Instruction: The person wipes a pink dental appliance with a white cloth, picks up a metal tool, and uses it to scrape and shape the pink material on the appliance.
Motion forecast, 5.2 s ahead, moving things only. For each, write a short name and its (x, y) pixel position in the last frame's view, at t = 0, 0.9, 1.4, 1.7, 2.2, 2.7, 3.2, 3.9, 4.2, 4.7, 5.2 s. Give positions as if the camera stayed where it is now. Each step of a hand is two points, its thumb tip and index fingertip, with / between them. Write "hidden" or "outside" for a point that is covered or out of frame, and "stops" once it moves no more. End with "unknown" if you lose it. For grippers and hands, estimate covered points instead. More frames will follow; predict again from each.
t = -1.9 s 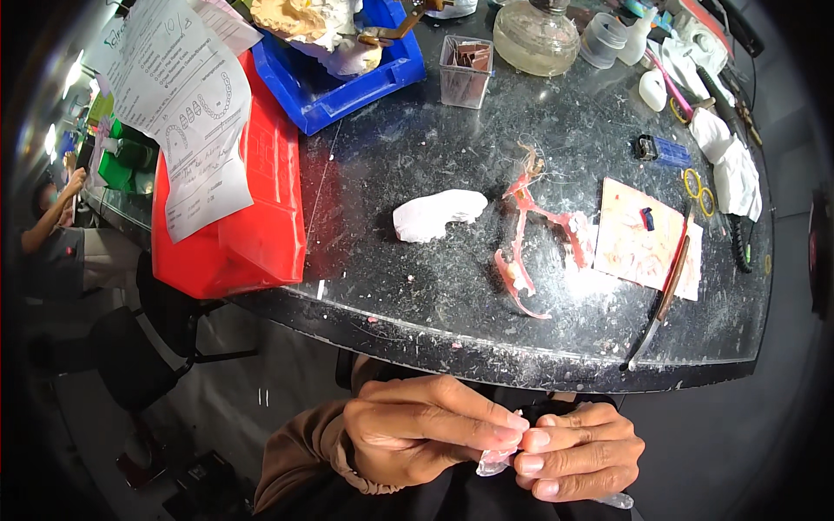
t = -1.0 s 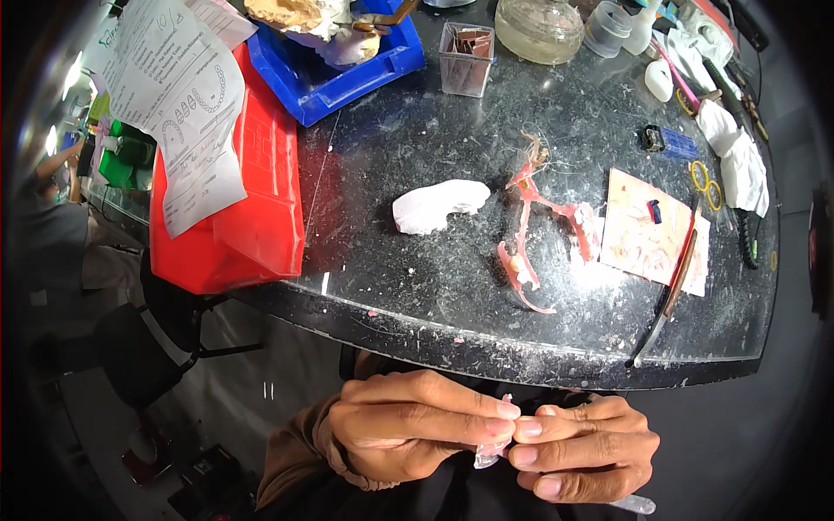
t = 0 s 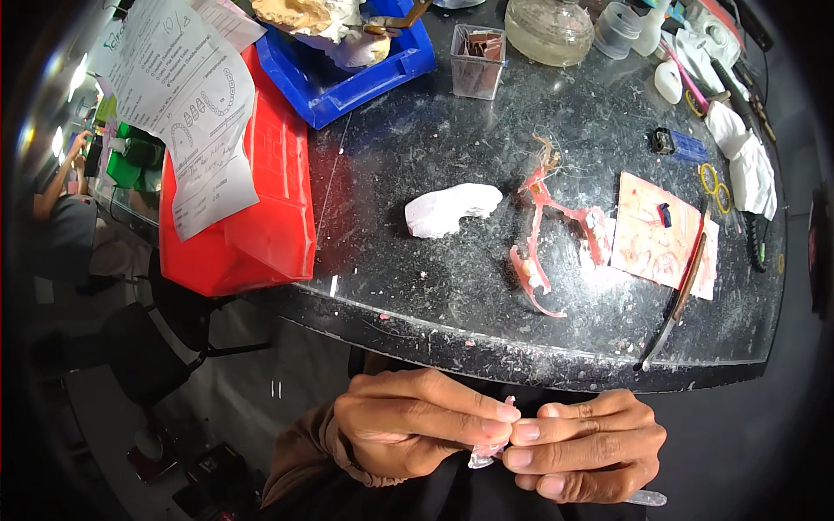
pink partial denture: (493, 439) (493, 426) (494, 432) (494, 435) (514, 433) (542, 432) (539, 440) (539, 433) (539, 431) (536, 432) (528, 451)
flat metal scalpel: (593, 474) (631, 452) (585, 462) (590, 458) (626, 440) (630, 420) (625, 428) (623, 425) (622, 423) (618, 418) (588, 417)
left hand: (495, 425)/(488, 431) (504, 436)/(506, 410) (511, 434)/(529, 395) (516, 437)/(526, 399) (522, 428)/(530, 394) (523, 449)/(518, 399) (521, 460)/(518, 425) (519, 462)/(514, 410) (522, 458)/(517, 408) (525, 461)/(516, 410) (522, 459)/(542, 456)
right hand: (524, 479)/(536, 483) (583, 468)/(620, 456) (533, 472)/(570, 465) (534, 471)/(573, 462) (572, 439)/(593, 405) (556, 457)/(599, 434) (541, 463)/(591, 439) (544, 458)/(586, 435) (546, 455)/(588, 432) (544, 445)/(582, 424) (529, 434)/(545, 414)

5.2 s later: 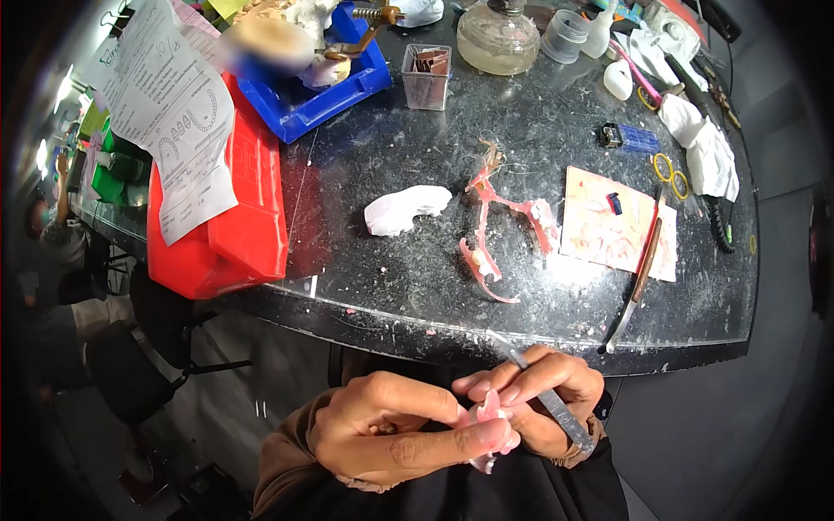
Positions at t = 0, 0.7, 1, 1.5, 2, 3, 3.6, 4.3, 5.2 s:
pink partial denture: (487, 427) (521, 430) (506, 411) (445, 385) (456, 368) (455, 370) (464, 376) (484, 391) (488, 400)
flat metal scalpel: (545, 393) (523, 383) (541, 369) (573, 386) (599, 388) (538, 440) (585, 397) (604, 411) (584, 415)
left hand: (484, 437)/(496, 426) (476, 423)/(500, 418) (490, 403)/(491, 394) (457, 416)/(428, 377) (444, 385)/(422, 368) (445, 387)/(418, 388) (454, 397)/(435, 395) (476, 409)/(475, 392) (478, 396)/(478, 396)
right hand: (489, 413)/(501, 391) (491, 407)/(485, 395) (493, 398)/(499, 377) (543, 384)/(539, 357) (584, 409)/(575, 358) (479, 441)/(505, 439) (525, 429)/(554, 377) (573, 432)/(572, 368) (503, 426)/(537, 402)

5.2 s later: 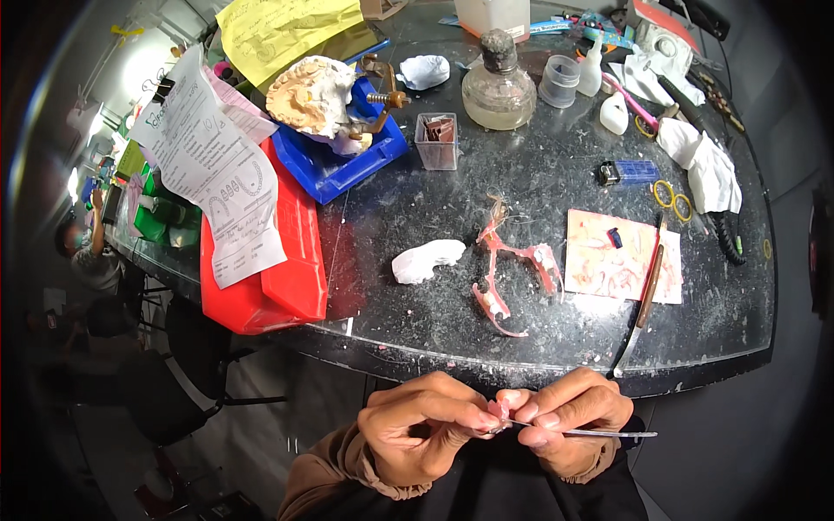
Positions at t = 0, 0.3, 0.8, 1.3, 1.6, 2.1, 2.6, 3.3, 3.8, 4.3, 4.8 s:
pink partial denture: (495, 418) (499, 420) (521, 406) (526, 412) (512, 420) (477, 409) (464, 413) (465, 414) (461, 414) (459, 416) (457, 420)
flat metal scalpel: (580, 431) (579, 426) (615, 406) (592, 399) (586, 406) (614, 388) (604, 397) (594, 416) (596, 420) (580, 432) (575, 439)
left hand: (486, 415)/(486, 415) (491, 416)/(490, 417) (507, 423)/(528, 417) (495, 445)/(504, 416) (507, 449)/(505, 390) (492, 437)/(493, 372) (464, 445)/(446, 376) (456, 448)/(444, 377) (461, 442)/(436, 381) (465, 443)/(426, 386) (466, 448)/(423, 384)
right hand: (509, 441)/(537, 419) (510, 434)/(534, 418) (598, 419)/(584, 392) (534, 429)/(553, 375) (527, 427)/(536, 386) (622, 407)/(592, 351) (620, 412)/(606, 369) (573, 430)/(586, 407) (559, 441)/(571, 415) (549, 447)/(551, 426) (511, 452)/(536, 428)

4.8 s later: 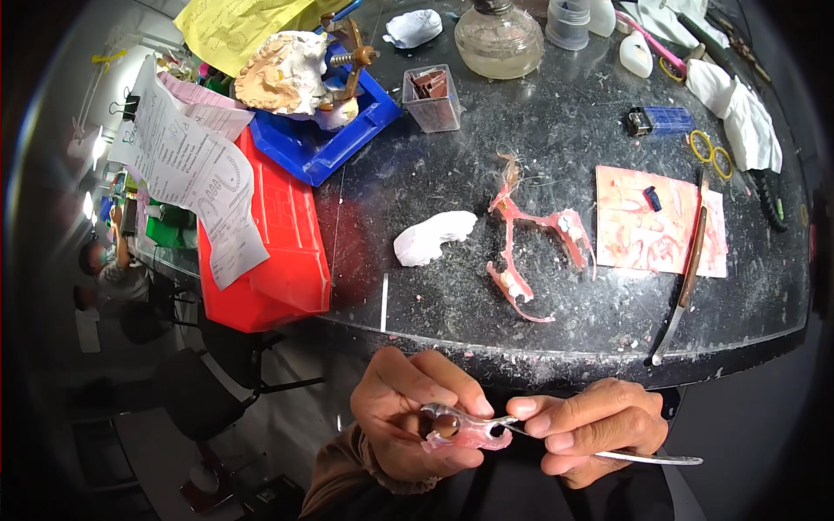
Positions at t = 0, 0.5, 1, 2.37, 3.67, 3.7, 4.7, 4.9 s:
pink partial denture: (467, 429) (472, 438) (480, 447) (493, 448) (487, 446) (486, 446) (498, 447) (500, 444)
left hand: (476, 460)/(429, 387) (499, 469)/(447, 405) (511, 467)/(461, 415) (511, 451)/(477, 421) (509, 455)/(471, 418) (509, 455)/(472, 419) (513, 452)/(489, 416) (511, 449)/(490, 417)
right hand: (530, 462)/(557, 440) (538, 471)/(570, 445) (530, 483)/(546, 453) (525, 476)/(545, 454) (524, 476)/(550, 452) (523, 476)/(548, 452) (520, 465)/(552, 442) (518, 465)/(542, 443)

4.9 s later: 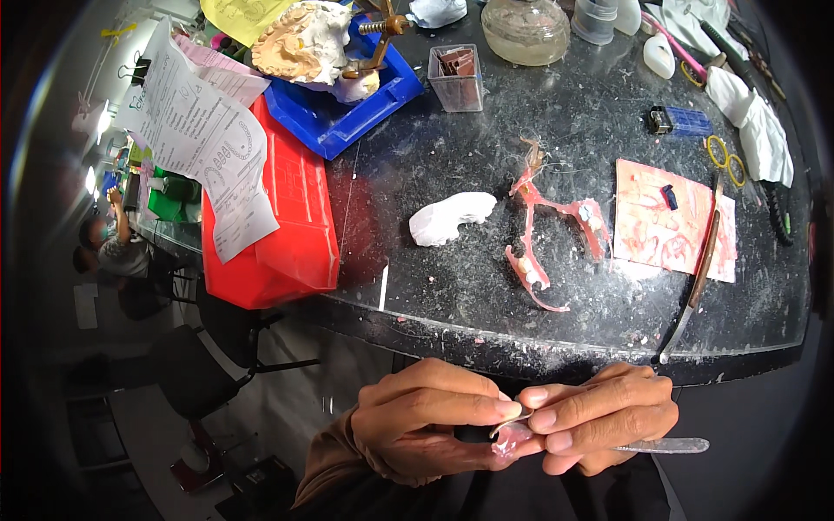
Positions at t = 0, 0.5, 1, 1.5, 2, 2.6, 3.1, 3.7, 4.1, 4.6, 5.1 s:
right hand: (527, 457)/(553, 435) (540, 466)/(563, 432) (539, 464)/(559, 440) (534, 468)/(553, 447) (539, 466)/(559, 445) (530, 462)/(550, 436) (536, 464)/(562, 436) (532, 469)/(562, 444) (541, 467)/(566, 444) (543, 457)/(564, 437) (538, 453)/(561, 438)

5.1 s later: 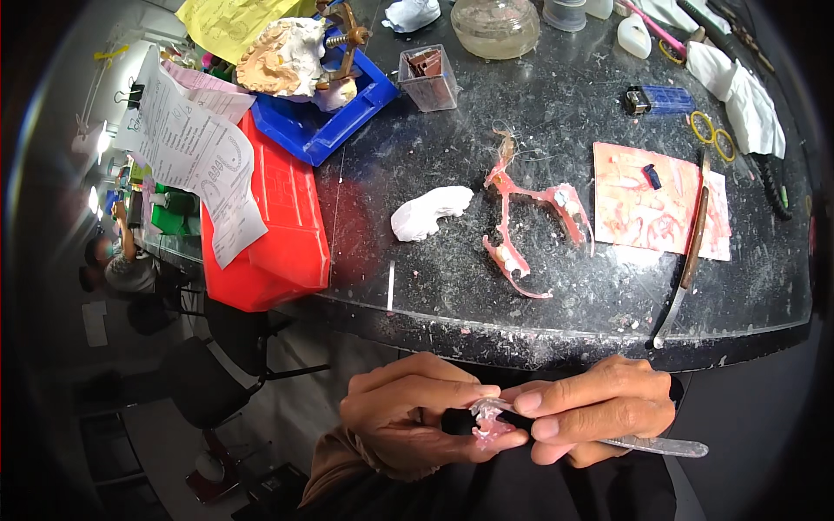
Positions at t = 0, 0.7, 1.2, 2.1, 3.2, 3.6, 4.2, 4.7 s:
pink partial denture: (490, 423) (469, 417) (467, 417) (480, 421) (479, 410) stops
flat metal scalpel: (598, 436) (644, 408) (683, 382) (594, 420) (594, 430) (592, 437) (597, 428) (596, 425)
left hand: (514, 428)/(489, 389) (500, 440)/(475, 383) (488, 435)/(472, 387) (492, 424)/(473, 387) (503, 429)/(479, 381) stops
right hand: (526, 442)/(544, 425) (601, 442)/(613, 400) (658, 408)/(658, 372) (527, 442)/(552, 419) (523, 452)/(538, 421) (520, 456)/(534, 426) (518, 443)/(532, 422) (515, 439)/(531, 416)

